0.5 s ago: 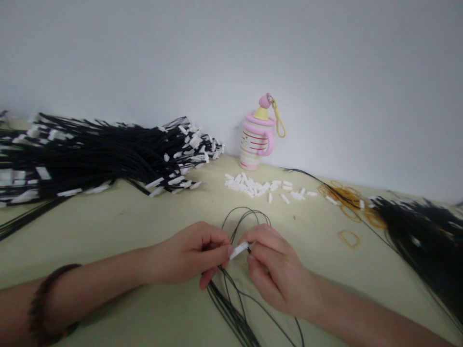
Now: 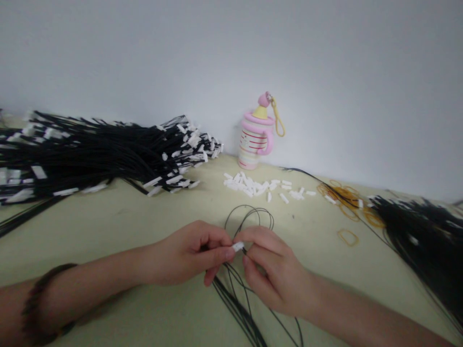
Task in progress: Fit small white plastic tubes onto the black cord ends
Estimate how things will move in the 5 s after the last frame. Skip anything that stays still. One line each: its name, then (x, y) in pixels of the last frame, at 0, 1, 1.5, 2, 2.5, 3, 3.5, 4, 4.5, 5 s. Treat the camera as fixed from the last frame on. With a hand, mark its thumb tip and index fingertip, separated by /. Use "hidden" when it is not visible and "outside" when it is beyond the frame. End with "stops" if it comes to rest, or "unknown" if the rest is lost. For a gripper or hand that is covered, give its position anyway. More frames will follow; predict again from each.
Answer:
small white plastic tube: (237, 247) (241, 254) (240, 252) (241, 254) (238, 254) (239, 255) (237, 257) (238, 258) (240, 256) (241, 254)
black cord: (245, 252) (248, 262) (247, 260) (247, 261) (244, 262) (244, 262) (243, 264) (243, 265) (245, 262) (246, 261)
left hand: (239, 253)/(227, 271) (240, 258)/(231, 277) (240, 256)/(230, 274) (241, 257)/(229, 275) (240, 263)/(226, 277) (239, 262)/(225, 277) (238, 259)/(223, 278) (237, 261)/(221, 278) (239, 260)/(225, 277) (241, 256)/(227, 277)
right hand: (249, 261)/(245, 271) (251, 275)/(255, 287) (253, 271)/(253, 284) (252, 273)/(254, 288) (249, 274)/(252, 285) (250, 275)/(252, 286) (246, 278)/(250, 286) (244, 279)/(248, 284) (247, 275)/(250, 284) (249, 275)/(250, 286)

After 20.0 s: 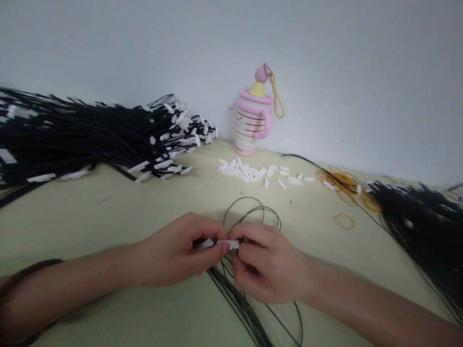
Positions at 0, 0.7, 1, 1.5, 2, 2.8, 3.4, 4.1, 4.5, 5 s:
right hand: (236, 263)/(238, 267) (238, 260)/(239, 268) (236, 255)/(236, 261) (238, 253)/(237, 261) (237, 250)/(237, 260) (238, 256)/(240, 267) (239, 258)/(238, 268) stops

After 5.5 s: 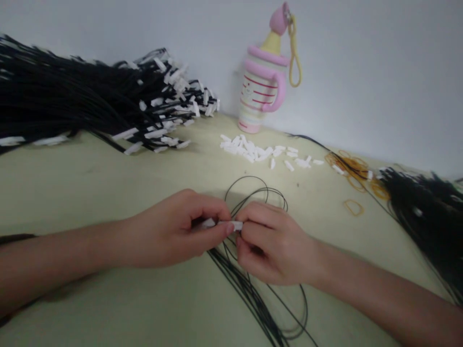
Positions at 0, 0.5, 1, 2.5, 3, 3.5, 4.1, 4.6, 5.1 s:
small white plastic tube: (237, 226) (237, 222) (237, 222) (237, 214) (235, 209) (234, 211) (235, 215) stops
black cord: (241, 232) (243, 229) (242, 226) (241, 222) (241, 221) (241, 223) (242, 223) (246, 222) (246, 221)
small bunch of black cords: (235, 279) (235, 279) (231, 280) (229, 274) (227, 270) (227, 271) (228, 275) stops
left hand: (234, 229)/(219, 243) (237, 224)/(217, 243) (238, 223)/(215, 246) (237, 210)/(222, 229) (236, 203)/(222, 225) (235, 206)/(223, 228) (239, 212)/(226, 233) (240, 219)/(224, 241) (239, 213)/(223, 237)
right hand: (241, 241)/(246, 253) (245, 239)/(245, 250) (242, 237)/(240, 244) (246, 233)/(241, 240) (248, 234)/(245, 244) (248, 238)/(242, 243) (250, 234)/(247, 241) (250, 231)/(243, 239) (250, 232)/(241, 236)

